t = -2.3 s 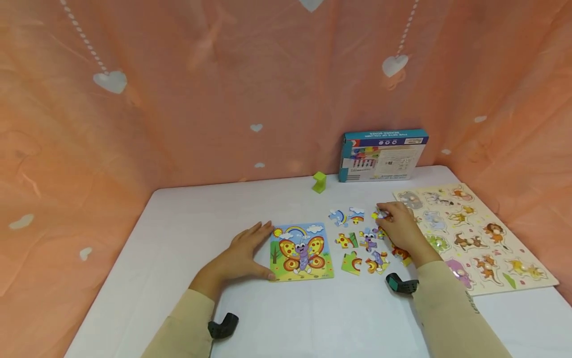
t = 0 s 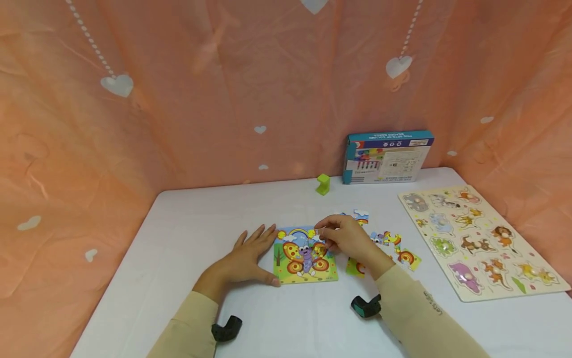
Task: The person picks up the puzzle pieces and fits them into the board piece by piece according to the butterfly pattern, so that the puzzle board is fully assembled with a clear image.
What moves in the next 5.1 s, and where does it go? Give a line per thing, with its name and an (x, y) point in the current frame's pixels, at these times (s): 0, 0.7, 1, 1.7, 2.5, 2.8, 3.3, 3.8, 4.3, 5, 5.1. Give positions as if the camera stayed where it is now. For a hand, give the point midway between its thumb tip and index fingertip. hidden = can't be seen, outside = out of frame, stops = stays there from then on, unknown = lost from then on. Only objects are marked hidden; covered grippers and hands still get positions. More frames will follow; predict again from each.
sun puzzle piece: (315, 235) (292, 239) (286, 237) stops
blue rainbow puzzle piece: (341, 220) (341, 220) (341, 220) (341, 220) (341, 220) (341, 220) (341, 220) (341, 220) (343, 219) (348, 208) (348, 207)
right hand: (315, 231) (298, 255) (291, 260) (281, 256) (308, 208) (330, 190) (360, 179) (344, 200) (339, 218) (341, 207) (339, 205)

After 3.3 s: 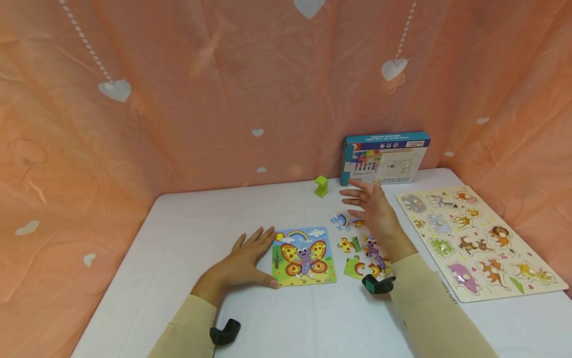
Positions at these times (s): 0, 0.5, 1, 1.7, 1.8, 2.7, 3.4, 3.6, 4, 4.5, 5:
blue rainbow puzzle piece: (340, 222) (340, 222) (341, 220) (346, 210) (345, 209) (314, 230) (303, 238) (304, 237) (304, 235) (309, 232) (309, 227)
right hand: (357, 180) (342, 202) (337, 220) (339, 209) (337, 206) (312, 226) (303, 232) (303, 231) (303, 228) (305, 225) (301, 224)

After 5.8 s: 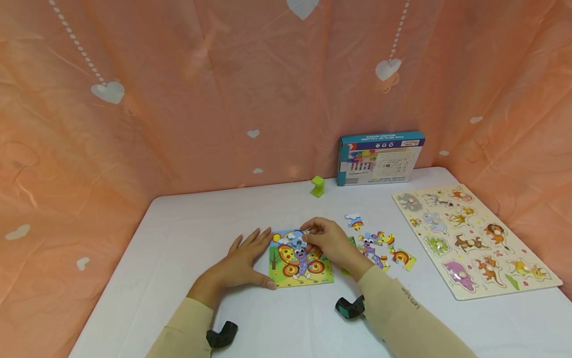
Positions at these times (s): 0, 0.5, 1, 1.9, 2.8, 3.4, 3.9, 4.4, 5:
right hand: (299, 233) (298, 233) (297, 231) (286, 256) (284, 247) (312, 203) (349, 180) (366, 179) (348, 210)

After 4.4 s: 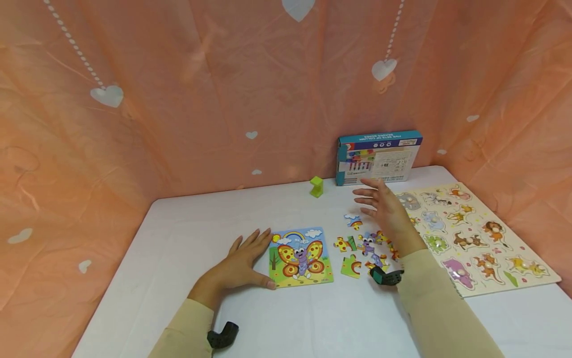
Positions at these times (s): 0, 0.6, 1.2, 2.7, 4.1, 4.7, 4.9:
cloud and wingtip puzzle piece: (353, 222) (353, 222) (357, 218) (316, 234) stops
right hand: (364, 178) (347, 210) (350, 217) (314, 229) (305, 238) (333, 208) (344, 208)

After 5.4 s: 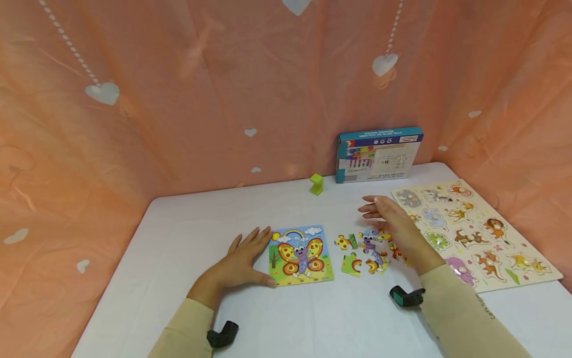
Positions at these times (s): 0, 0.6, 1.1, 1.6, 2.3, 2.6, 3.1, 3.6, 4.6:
butterfly face puzzle piece: (368, 240) (368, 240) (369, 238) (364, 233) (329, 247) (309, 253) (301, 252) stops
right hand: (365, 199) (356, 227) (359, 238) (355, 224) (325, 237) (311, 245) (299, 243) (291, 270) (292, 271)

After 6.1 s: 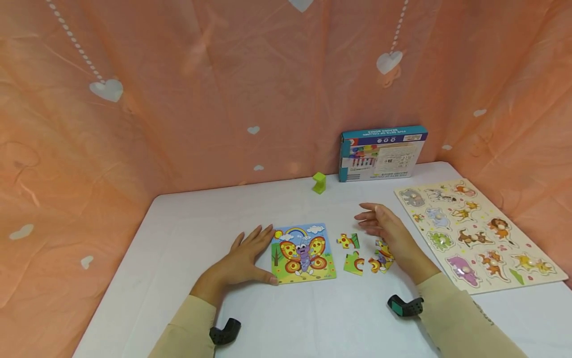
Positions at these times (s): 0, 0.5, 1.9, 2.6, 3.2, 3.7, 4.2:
wing and tree puzzle piece: (348, 241) (348, 241) (338, 243) (323, 246) (315, 247) stops
right hand: (364, 207) (343, 234) (335, 235) (325, 239) (318, 243) (320, 241) (314, 244)

